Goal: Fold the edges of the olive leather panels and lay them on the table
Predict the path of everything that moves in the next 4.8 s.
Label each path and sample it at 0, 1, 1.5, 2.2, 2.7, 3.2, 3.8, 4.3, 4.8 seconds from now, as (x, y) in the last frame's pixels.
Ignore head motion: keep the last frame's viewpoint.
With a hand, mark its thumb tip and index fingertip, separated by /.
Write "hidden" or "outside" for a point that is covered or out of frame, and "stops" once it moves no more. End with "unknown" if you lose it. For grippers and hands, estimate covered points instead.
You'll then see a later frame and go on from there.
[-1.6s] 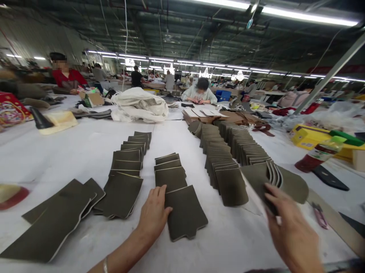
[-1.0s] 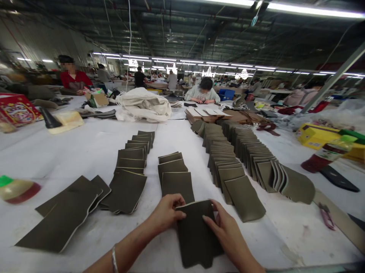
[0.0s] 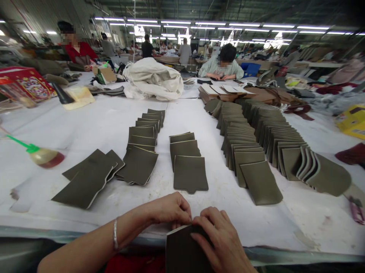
olive leather panel: (185, 252) (181, 252) (180, 267) (181, 271) outside outside outside (210, 248) hidden
left hand: (190, 224)/(188, 226) (187, 203)/(188, 207) (181, 248)/(182, 249) (181, 247)/(186, 253) (185, 250)/(186, 260) (187, 254)/(192, 255) (205, 259)/(196, 271) (202, 244)/(187, 248) (196, 188)/(198, 178)
right hand: (198, 230)/(193, 225) (203, 246)/(214, 259) (202, 246)/(198, 252) (200, 245)/(199, 255) (194, 252)/(193, 261) (214, 260)/outside (209, 260)/outside (220, 247)/(227, 262) unknown

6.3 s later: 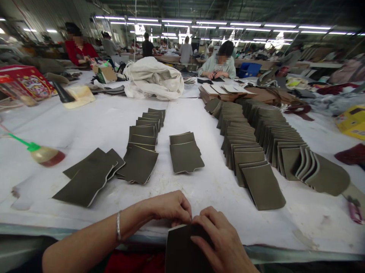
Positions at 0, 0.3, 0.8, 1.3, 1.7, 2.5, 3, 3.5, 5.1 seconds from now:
olive leather panel: (185, 250) (184, 251) (184, 255) (185, 257) (184, 261) (187, 272) outside outside (270, 188)
left hand: (190, 225)/(189, 226) (189, 225)/(189, 226) (188, 220)/(189, 223) (192, 222)/(186, 235) (178, 235)/(182, 240) (195, 245)/(188, 253) (193, 247)/(185, 259) (186, 245)/(184, 255) (183, 170)/(189, 158)
right hand: (200, 234)/(194, 227) (197, 232)/(192, 228) (197, 236)/(197, 239) (203, 239)/(198, 242) (199, 235)/(196, 241) (203, 241)/(202, 250) (205, 251)/(206, 256) (218, 258)/(221, 270) (284, 220)/(280, 206)

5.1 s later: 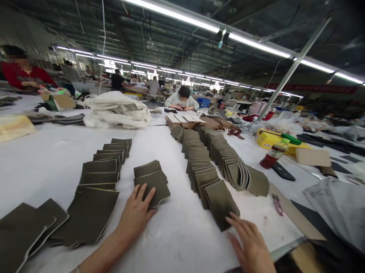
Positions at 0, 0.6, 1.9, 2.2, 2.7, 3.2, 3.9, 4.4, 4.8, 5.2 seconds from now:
olive leather panel: (222, 204) (212, 176) (217, 175) stops
olive leather panel: (153, 189) (157, 199) hidden (163, 223) outside outside outside outside outside outside
stack of olive leather panels: (204, 174) (202, 167) (207, 163) stops
left hand: (148, 205)/(155, 189) (140, 211)/(155, 199) unknown
right hand: (236, 234)/(231, 220) (204, 186)/(218, 173) (179, 181)/(176, 175) (177, 226)/(174, 208) (167, 247)/(169, 247) (164, 254)/(158, 243) (158, 256)/(159, 254) outside outside outside

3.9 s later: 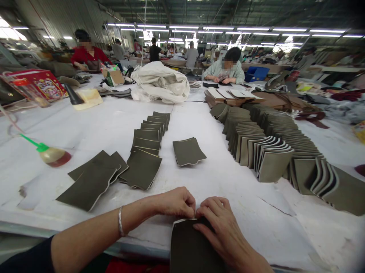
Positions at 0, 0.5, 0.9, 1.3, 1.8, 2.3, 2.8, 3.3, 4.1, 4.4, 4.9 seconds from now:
olive leather panel: (193, 247) (186, 253) (181, 269) outside outside outside outside outside (205, 259) (246, 210) (280, 168)
olive leather panel: (188, 152) (188, 152) (188, 152) (188, 152) (188, 152) (188, 152) (188, 152) (188, 152) (188, 152) (188, 152) (194, 172)
left hand: (191, 218)/(189, 219) (186, 220)/(184, 222) (180, 246)/(180, 249) (176, 245)/(179, 253) (189, 250)/(181, 263) (193, 254)/(186, 272) (197, 267)/(191, 272) outside (198, 254)/(182, 258) (207, 198)/(205, 194) (185, 182)/(194, 173)
right hand: (197, 222)/(199, 221) (198, 239)/(202, 247) (199, 248)/(195, 253) (197, 245)/(196, 255) (200, 250)/(198, 263) (200, 259)/(199, 265) (216, 267)/outside (218, 272)/outside unknown

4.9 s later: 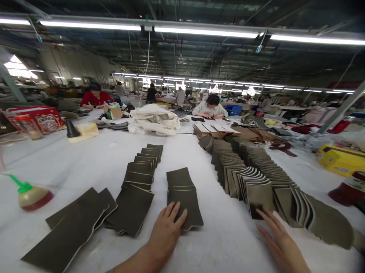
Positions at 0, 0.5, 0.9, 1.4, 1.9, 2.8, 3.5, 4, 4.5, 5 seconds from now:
olive leather panel: (185, 209) outside outside outside outside outside outside outside outside outside
left hand: (176, 221)/(186, 210) (180, 271)/(185, 254) (178, 270)/outside outside outside outside outside outside outside outside
right hand: (258, 226)/(255, 212) (202, 252)/(204, 256) outside outside outside outside outside outside outside outside

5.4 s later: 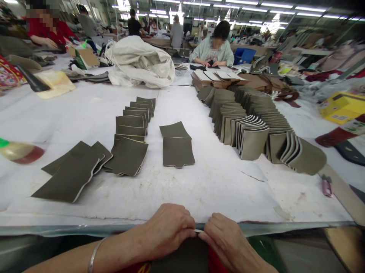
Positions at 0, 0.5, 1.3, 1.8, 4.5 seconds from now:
olive leather panel: (184, 256) (224, 204) (256, 145) (262, 147) (262, 147)
olive leather panel: (178, 152) (178, 152) (185, 171) (188, 202) (178, 219)
left hand: (195, 234)/(186, 240) (185, 180)/(184, 185) (179, 156)/(178, 154) (186, 187)/(182, 180) (197, 210)/(184, 218)
right hand: (204, 232)/(211, 245) (242, 204)/(233, 204) (254, 152)/(268, 148) (219, 177)/(218, 167) unknown

